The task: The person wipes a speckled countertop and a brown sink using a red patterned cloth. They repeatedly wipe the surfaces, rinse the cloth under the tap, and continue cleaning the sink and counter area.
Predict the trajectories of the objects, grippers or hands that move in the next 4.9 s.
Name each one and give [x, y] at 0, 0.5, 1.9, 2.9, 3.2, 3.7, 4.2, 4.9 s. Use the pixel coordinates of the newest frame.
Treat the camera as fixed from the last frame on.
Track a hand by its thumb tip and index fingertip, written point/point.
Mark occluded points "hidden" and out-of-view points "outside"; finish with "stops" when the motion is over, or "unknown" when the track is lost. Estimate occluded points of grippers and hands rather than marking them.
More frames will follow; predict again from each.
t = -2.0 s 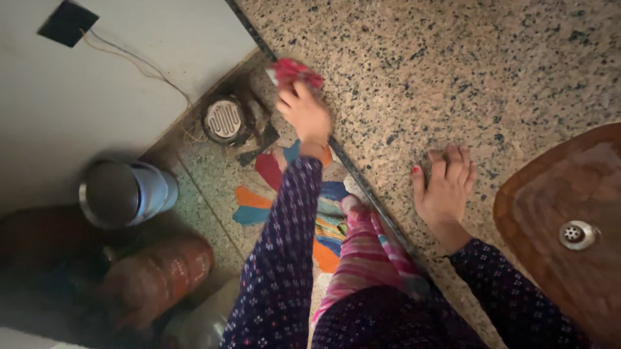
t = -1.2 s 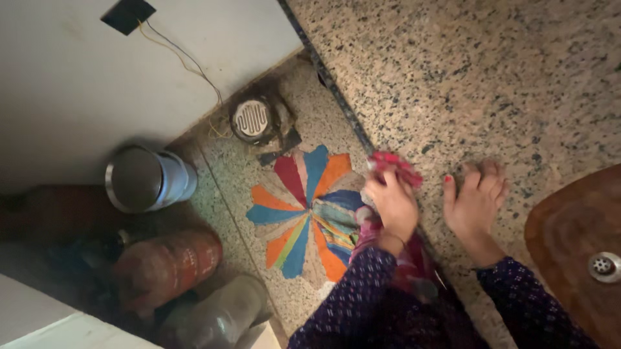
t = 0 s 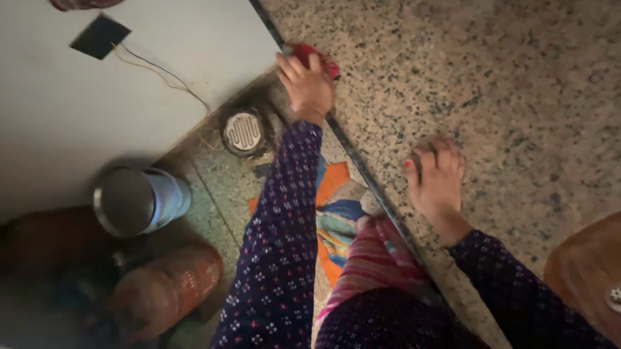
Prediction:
red patterned cloth: [312, 61] [387, 115] [457, 144] [434, 169] [419, 196] [422, 51] [481, 162] [454, 104]
left hand: [324, 74]/[311, 56] [419, 139]/[428, 107] [472, 152]/[496, 129] [441, 197]/[472, 180] [421, 222]/[448, 201] [446, 59]/[453, 27] [493, 190]/[523, 171] [474, 115]/[491, 82]
right hand: [406, 165]/[416, 151] [442, 161]/[447, 150] [517, 218]/[523, 211] [507, 214]/[511, 210] [505, 214]/[510, 211] [495, 214]/[500, 209] [499, 219]/[508, 214] [494, 228]/[506, 222]

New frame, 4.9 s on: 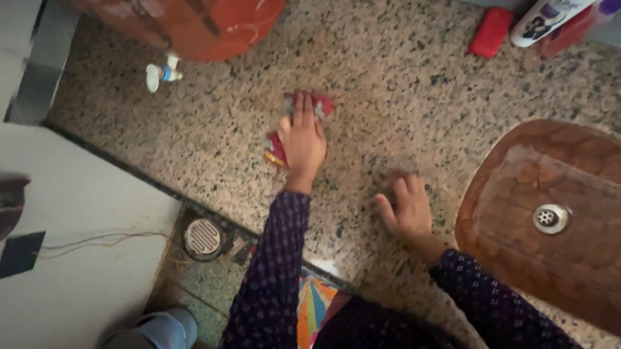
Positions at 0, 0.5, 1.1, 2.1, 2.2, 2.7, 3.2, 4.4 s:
red patterned cloth: [296, 126] [314, 63] [363, 11] [396, 179] [393, 201] [441, 275] [418, 221] [412, 176]
left hand: [316, 123]/[307, 97] [337, 53]/[326, 28] [388, 9]/outside [415, 198]/[424, 189] [414, 216]/[423, 208] [420, 249]/[424, 238] [359, 215]/[345, 195] [364, 212]/[355, 190]
right hand: [379, 197]/[386, 185] [378, 200]/[388, 185] [378, 202]/[388, 186] [401, 225]/[404, 223] [426, 231]/[419, 232] [446, 297]/[449, 285] [387, 247]/[385, 217] [384, 203]/[384, 173]

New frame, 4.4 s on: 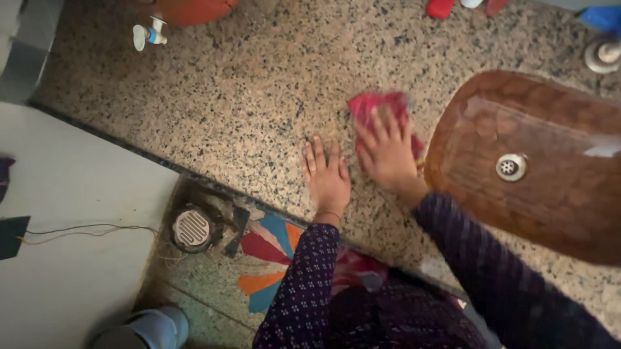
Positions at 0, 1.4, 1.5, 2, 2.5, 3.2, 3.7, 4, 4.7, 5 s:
red patterned cloth: [383, 121] [395, 107] [410, 86] [569, 35] [417, 88] [457, 233] outside outside [583, 283] outside
left hand: [343, 159]/[334, 139] [343, 153]/[335, 133] [342, 153]/[334, 134] [344, 156]/[338, 135] [349, 157]/[340, 137] [408, 180]/[402, 156] [495, 234]/[498, 204] [495, 232]/[498, 203] [506, 241]/[519, 214] [510, 240]/[524, 212]
right hand: [360, 149]/[359, 120] [373, 134]/[366, 112] [384, 108]/[380, 85] [537, 37]/[551, 28] [396, 110]/[398, 94] [432, 254]/[440, 227] outside outside [552, 286]/[587, 271] outside

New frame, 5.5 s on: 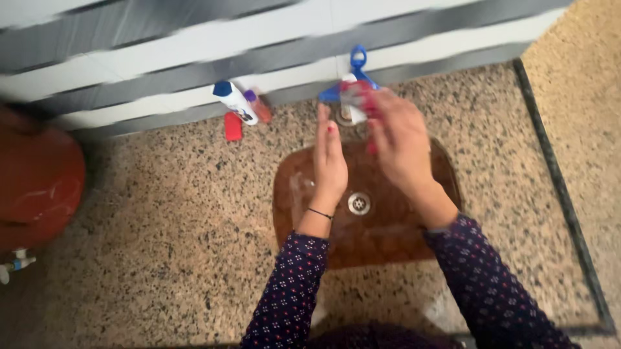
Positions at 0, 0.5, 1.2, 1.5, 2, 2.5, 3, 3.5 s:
red patterned cloth: [367, 109] [337, 75] [337, 79] [343, 86] [349, 84] [343, 86] [345, 99] [360, 105]
left hand: [332, 127]/[323, 107] [339, 101]/[338, 88] [338, 107]/[326, 76] [343, 96]/[332, 57] [341, 96]/[337, 55] [349, 131]/[346, 98] [351, 131]/[350, 100] [339, 75]/[345, 58]
right hand: [376, 123]/[378, 98] [334, 65]/[332, 59] [343, 103]/[339, 82] [338, 65]/[337, 63] [341, 61]/[338, 63] [349, 118]/[347, 87] [356, 143]/[350, 108] [343, 75]/[344, 66]

